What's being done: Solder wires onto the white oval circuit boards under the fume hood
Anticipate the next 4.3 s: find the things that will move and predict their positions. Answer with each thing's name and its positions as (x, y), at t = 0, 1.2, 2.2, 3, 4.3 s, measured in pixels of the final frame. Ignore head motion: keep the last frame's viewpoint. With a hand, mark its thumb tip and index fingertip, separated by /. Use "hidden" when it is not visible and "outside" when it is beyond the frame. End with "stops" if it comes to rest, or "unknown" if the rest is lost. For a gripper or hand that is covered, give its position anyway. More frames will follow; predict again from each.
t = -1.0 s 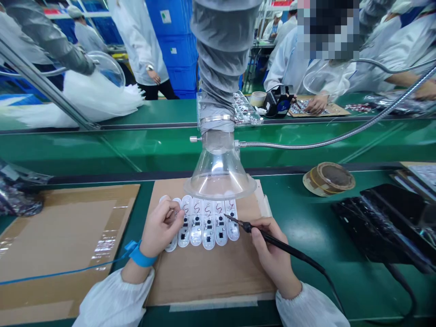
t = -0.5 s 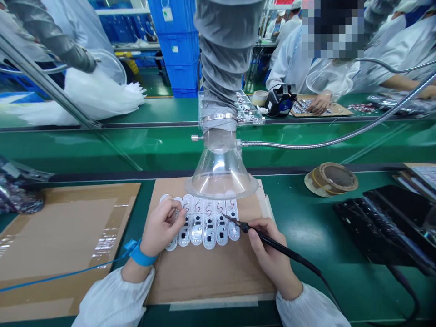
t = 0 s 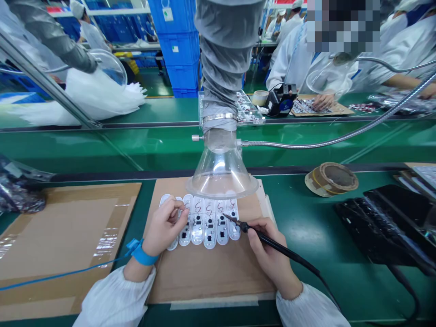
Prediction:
black soldering iron: (263, 236) (263, 237) (250, 238) (248, 241) (243, 238)
thin solder wire: (189, 210) (184, 209) (174, 213) stops
left hand: (185, 208)/(183, 215) (180, 207)/(178, 215) (168, 212)/(166, 215) (170, 213)/(171, 216) (170, 213)/(170, 217)
right hand: (249, 227)/(248, 227) (251, 228)/(249, 228) (239, 228)/(238, 231) (235, 231)/(235, 231) (231, 232)/(232, 230)

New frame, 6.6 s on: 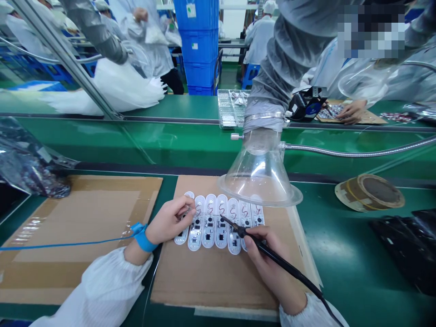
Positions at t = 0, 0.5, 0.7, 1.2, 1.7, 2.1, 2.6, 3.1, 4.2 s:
black soldering iron: (259, 243) (258, 243) (266, 247) (269, 249) (280, 251) (273, 249) (266, 247) (266, 248) (261, 247)
panel of white oval circuit boards: (221, 222) (221, 222) (221, 222) (221, 222) (235, 226) stops
thin solder wire: (198, 210) (200, 211) (190, 201) (185, 197) (199, 204) (202, 213) (205, 214) stops
left hand: (193, 209)/(192, 213) (193, 209)/(193, 214) (186, 203)/(186, 206) (184, 195)/(183, 201) (197, 205)/(198, 210) (198, 213)/(200, 216) stops
right hand: (245, 236)/(246, 235) (245, 237)/(246, 235) (254, 238)/(254, 236) (259, 238)/(258, 237) (271, 238)/(269, 240) (260, 238)/(260, 240) (253, 237)/(253, 239) (253, 238)/(253, 239) (247, 240)/(247, 239)

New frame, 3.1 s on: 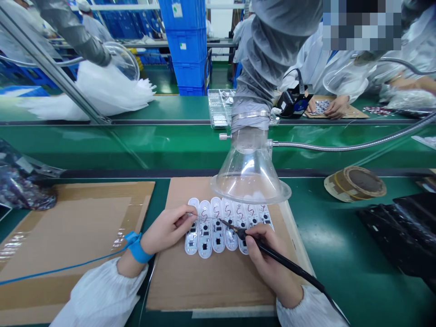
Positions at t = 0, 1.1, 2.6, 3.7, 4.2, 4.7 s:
black soldering iron: (260, 244) (255, 244) (244, 249) (240, 248) (244, 250) (238, 248)
thin solder wire: (200, 216) (200, 217) (193, 219) (192, 217) (191, 216) (179, 210)
left hand: (194, 216)/(196, 219) (194, 217)/(196, 220) (186, 218)/(188, 223) (187, 219)/(188, 223) (185, 217)/(183, 223) (173, 209)/(168, 221)
right hand: (247, 236)/(247, 237) (242, 238)/(241, 237) (233, 242)/(233, 241) (228, 241)/(228, 241) (233, 241)/(232, 241) (229, 240)/(227, 240)

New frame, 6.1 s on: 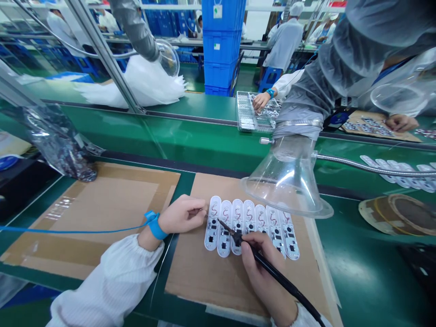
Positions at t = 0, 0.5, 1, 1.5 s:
black soldering iron: (253, 252) (248, 248) (245, 249) (274, 259)
thin solder wire: (207, 211) (206, 208) (207, 208) (202, 203)
right hand: (242, 241)/(241, 240) (236, 239)/(236, 237) (233, 239)/(232, 237) (265, 248)/(264, 245)

